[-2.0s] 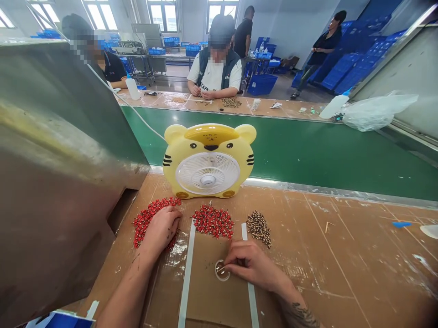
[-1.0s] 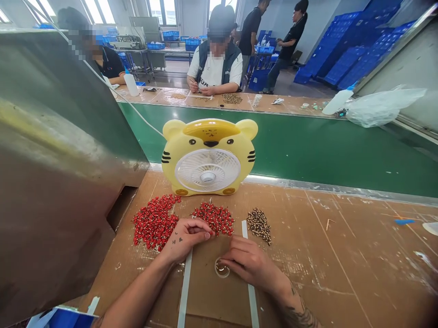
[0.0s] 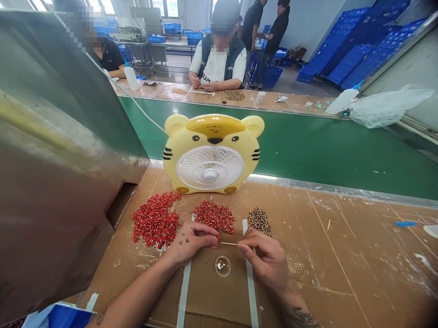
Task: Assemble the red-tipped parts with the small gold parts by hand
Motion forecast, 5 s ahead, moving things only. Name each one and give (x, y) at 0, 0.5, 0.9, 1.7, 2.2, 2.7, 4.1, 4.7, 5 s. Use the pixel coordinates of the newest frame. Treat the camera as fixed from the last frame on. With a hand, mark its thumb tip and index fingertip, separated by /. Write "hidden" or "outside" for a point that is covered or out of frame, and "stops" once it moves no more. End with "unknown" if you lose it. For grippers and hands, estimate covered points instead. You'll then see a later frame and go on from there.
thin wooden glue stick: (231, 243) (230, 243) (226, 265) stops
small gold part: hidden hidden hidden hidden (238, 233) (227, 241) (226, 244) hidden hidden
left hand: (219, 239)/(220, 236) (221, 241)/(221, 239) (220, 240)/(219, 236) (219, 237)/(218, 234) (219, 239)/(219, 235) (221, 241)/(225, 240) (222, 244)/(227, 244) (215, 224)/(221, 223) (199, 213)/(207, 210)
right hand: (241, 245)/(240, 251) (239, 241)/(242, 254) (233, 253)/(246, 263) (251, 226)/(250, 230) (241, 233)/(235, 230) (230, 243)/(227, 242) (225, 244)/(223, 247) (229, 235)/(226, 233) (227, 245)/(225, 247)

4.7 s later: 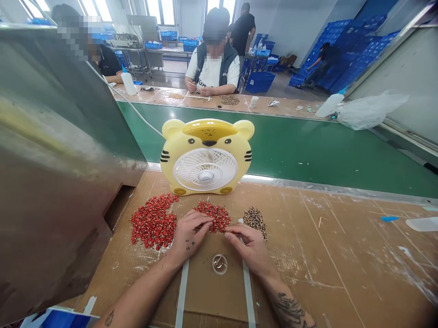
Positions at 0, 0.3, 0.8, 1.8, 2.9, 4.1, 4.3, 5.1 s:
small red-tipped part: hidden hidden hidden (178, 205) (202, 222) (206, 226) stops
left hand: (212, 224)/(218, 222) (196, 213)/(204, 210) (176, 213)/(182, 216) (173, 209)/(180, 206) (202, 221)/(203, 216) (207, 229)/(205, 225) stops
right hand: (226, 233)/(223, 232) (224, 243)/(222, 245) (222, 257)/(223, 262) (225, 262)/(227, 270) (224, 262)/(227, 269) (226, 258)/(229, 266) stops

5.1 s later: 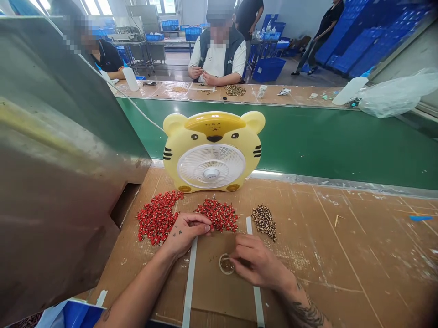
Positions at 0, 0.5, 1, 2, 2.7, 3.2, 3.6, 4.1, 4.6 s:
thin wooden glue stick: (229, 259) (234, 245) (235, 241) (228, 262) stops
small red-tipped part: (211, 228) (220, 241) (222, 241) (219, 237) (223, 235) (225, 239) (224, 240) (223, 231) hidden
left hand: (212, 228)/(211, 224) (221, 240)/(221, 235) (224, 244)/(224, 239) (220, 237)/(219, 235) (222, 237)/(225, 236) (223, 238)/(228, 239) (223, 239)/(226, 241) (218, 229)/(224, 231) (181, 210)/(188, 209)
right hand: (233, 258)/(236, 266) (246, 244)/(246, 250) (244, 239)/(246, 247) (256, 220)/(252, 221) (230, 238)/(231, 239) (227, 241)/(226, 242) (226, 241)/(224, 243) (226, 235)/(223, 234) (231, 255)/(230, 249)

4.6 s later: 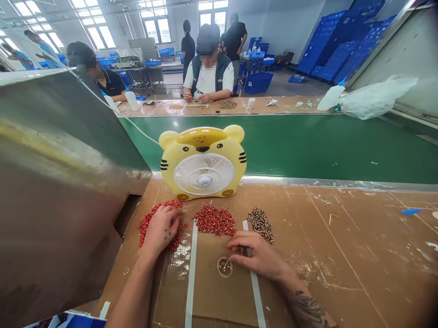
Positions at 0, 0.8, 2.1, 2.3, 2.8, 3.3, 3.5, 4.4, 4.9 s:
thin wooden glue stick: (227, 261) (225, 266) (230, 245) (230, 245) (230, 265) (226, 264) stops
small red-tipped part: hidden (202, 224) (220, 245) (219, 245) (219, 242) (218, 240) (218, 239) (217, 239) (222, 241)
small gold part: hidden hidden hidden hidden hidden hidden hidden (243, 225) (225, 241)
left hand: (180, 217)/(187, 216) (200, 223)/(202, 223) (221, 248)/(222, 244) (221, 247)/(222, 244) (221, 246)/(220, 240) (219, 242)/(219, 238) (219, 242)/(219, 238) (219, 240)/(219, 236) (221, 243)/(224, 240)
right hand: (229, 258)/(227, 252) (228, 261)/(229, 267) (240, 245)/(240, 252) (239, 246)/(241, 255) (235, 254)/(245, 262) (250, 220)/(246, 219) (250, 219)/(247, 221) (245, 226)/(243, 229) (227, 242)/(225, 241)

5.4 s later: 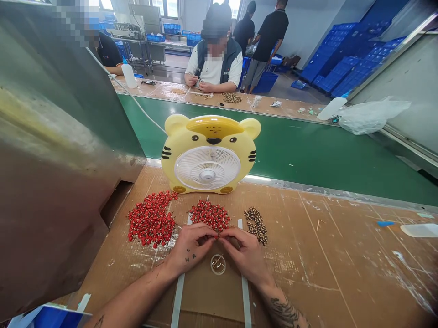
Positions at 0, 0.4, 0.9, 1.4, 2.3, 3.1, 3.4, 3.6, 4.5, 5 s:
thin wooden glue stick: (219, 261) (219, 261) (219, 261) (219, 261) (219, 262) (220, 260) (218, 267) (218, 267) (225, 242) (231, 240)
left hand: (214, 238)/(222, 239) (215, 238)/(220, 238) (216, 238)/(221, 240) (189, 212)/(198, 212) (174, 215)/(178, 220) (214, 241)/(213, 236) (215, 241)/(213, 236) (214, 240)/(214, 234) (217, 243)/(217, 240) (215, 238)/(214, 235)
right hand: (221, 239)/(219, 238) (221, 239)/(219, 238) (221, 238)/(217, 236) (228, 237)/(223, 235) (221, 259)/(222, 264) (222, 262)/(224, 268) (222, 262)/(224, 269) (224, 263)/(225, 270) (236, 241)/(239, 252) (249, 222)/(246, 226)

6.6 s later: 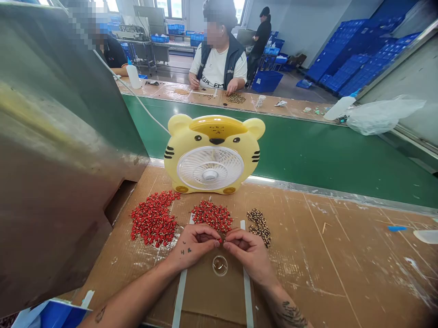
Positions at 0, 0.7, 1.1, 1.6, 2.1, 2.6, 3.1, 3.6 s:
thin wooden glue stick: hidden hidden hidden (231, 240) (229, 267) (219, 265) (223, 263) (221, 261)
left hand: (221, 243)/(221, 240) (219, 244)/(223, 244) (218, 241)/(223, 242) (195, 212)/(200, 211) (173, 208)/(177, 209) (174, 209)/(180, 209) (209, 234)/(211, 233) (212, 233)/(211, 229)
right hand: (225, 244)/(225, 242) (223, 245)/(221, 247) (221, 242)/(218, 244) (242, 244)/(240, 251) (245, 265)/(243, 275) (225, 257)/(217, 259) (225, 262)/(225, 267) (224, 262)/(224, 268)

